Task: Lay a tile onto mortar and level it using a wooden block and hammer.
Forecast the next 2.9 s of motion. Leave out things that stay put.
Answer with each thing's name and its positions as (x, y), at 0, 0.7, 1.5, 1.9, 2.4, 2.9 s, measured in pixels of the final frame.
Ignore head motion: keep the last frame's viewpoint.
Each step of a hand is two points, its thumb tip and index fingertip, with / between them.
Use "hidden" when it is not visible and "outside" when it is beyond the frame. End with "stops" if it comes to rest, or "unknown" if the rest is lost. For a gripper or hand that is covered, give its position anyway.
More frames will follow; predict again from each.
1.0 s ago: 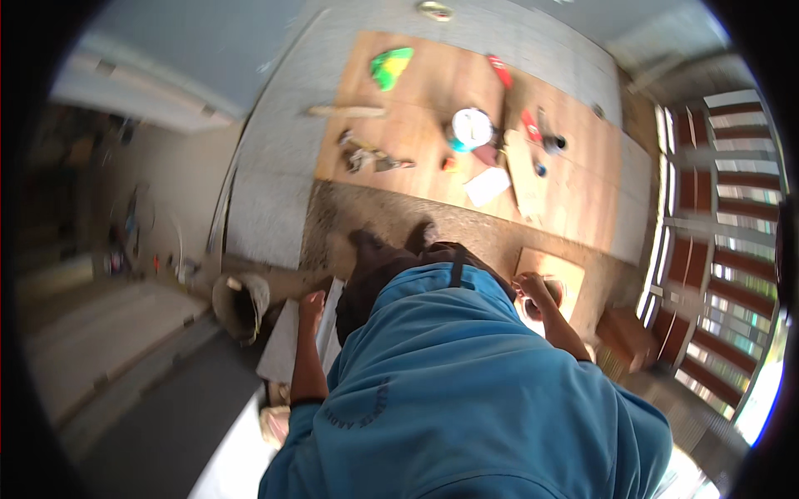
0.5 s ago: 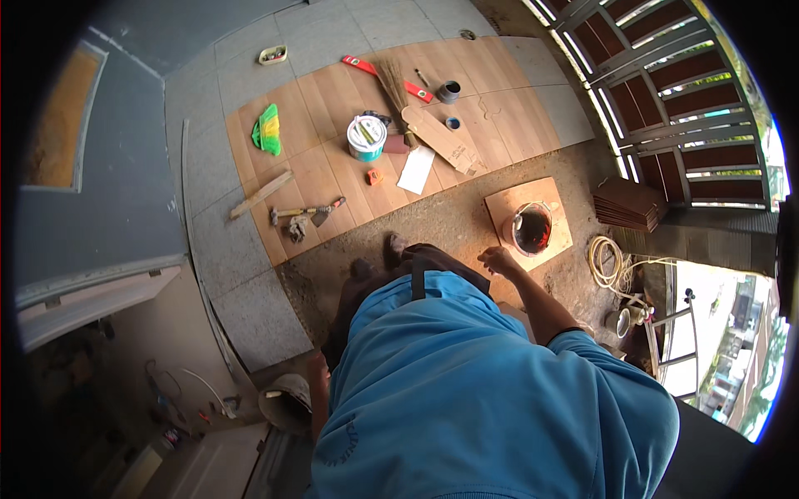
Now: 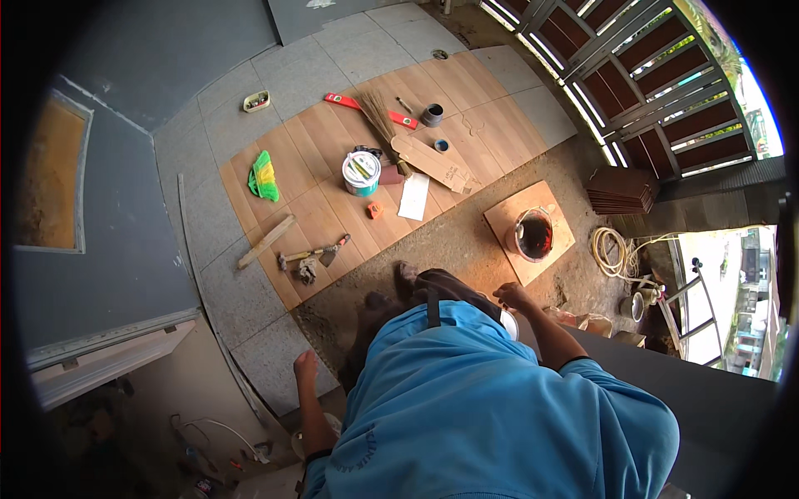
left hand: (310, 347)/(315, 351) (320, 347)/(322, 351) (378, 251)/(374, 262) (406, 175)/(400, 186) (445, 106)/(438, 114) (460, 45)/(452, 54)
right hand: (496, 293)/(498, 297) (502, 316)/(496, 313) (550, 244)/(547, 250) (549, 239)/(546, 244) (566, 154)/(564, 160) (565, 103)/(565, 108)

